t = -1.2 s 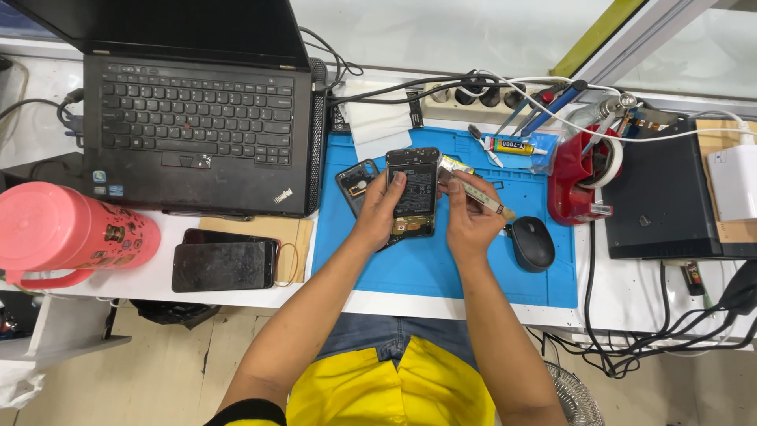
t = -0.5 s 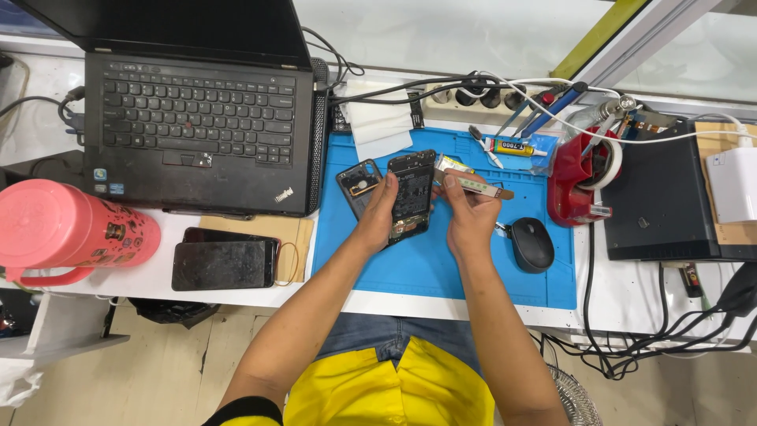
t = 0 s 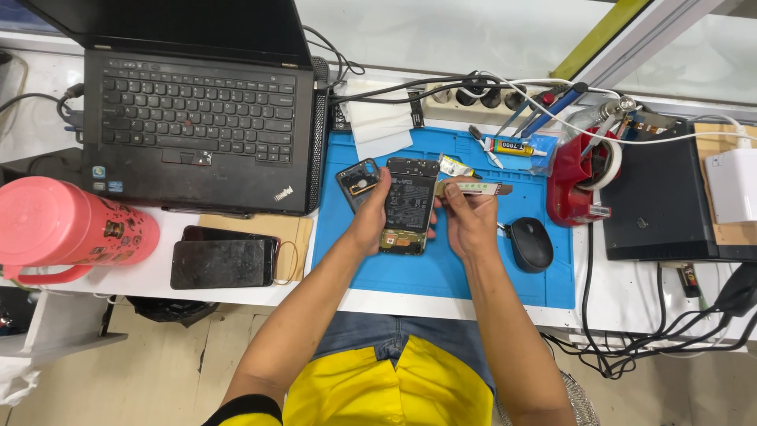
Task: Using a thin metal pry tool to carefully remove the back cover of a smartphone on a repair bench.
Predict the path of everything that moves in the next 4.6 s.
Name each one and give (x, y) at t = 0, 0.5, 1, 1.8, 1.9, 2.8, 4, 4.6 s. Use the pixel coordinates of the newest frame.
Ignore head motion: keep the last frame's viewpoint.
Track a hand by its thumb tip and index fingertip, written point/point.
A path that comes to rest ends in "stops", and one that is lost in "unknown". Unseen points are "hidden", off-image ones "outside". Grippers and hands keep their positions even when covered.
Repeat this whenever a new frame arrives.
opened smartphone with exposed battery: (408, 206) (407, 209) (408, 200) (402, 194) (399, 193) (390, 165) (415, 191) (405, 190)
thin metal pry tool: (473, 188) (476, 197) (467, 201) (454, 207) (451, 210) (454, 212) (449, 208) (444, 205)
left hand: (389, 170)/(432, 189) (390, 166)/(435, 192) (423, 190)/(432, 190) (413, 180)/(422, 172) (405, 178)/(415, 172) (372, 156)/(382, 134) (423, 192)/(428, 172) (415, 183)/(415, 169)
right hand: (441, 185)/(439, 185) (446, 190)/(443, 186) (474, 186)/(467, 162) (422, 192)/(427, 173) (417, 193)/(426, 171) (438, 206)/(457, 191) (450, 179)/(442, 167) (427, 194)/(422, 182)

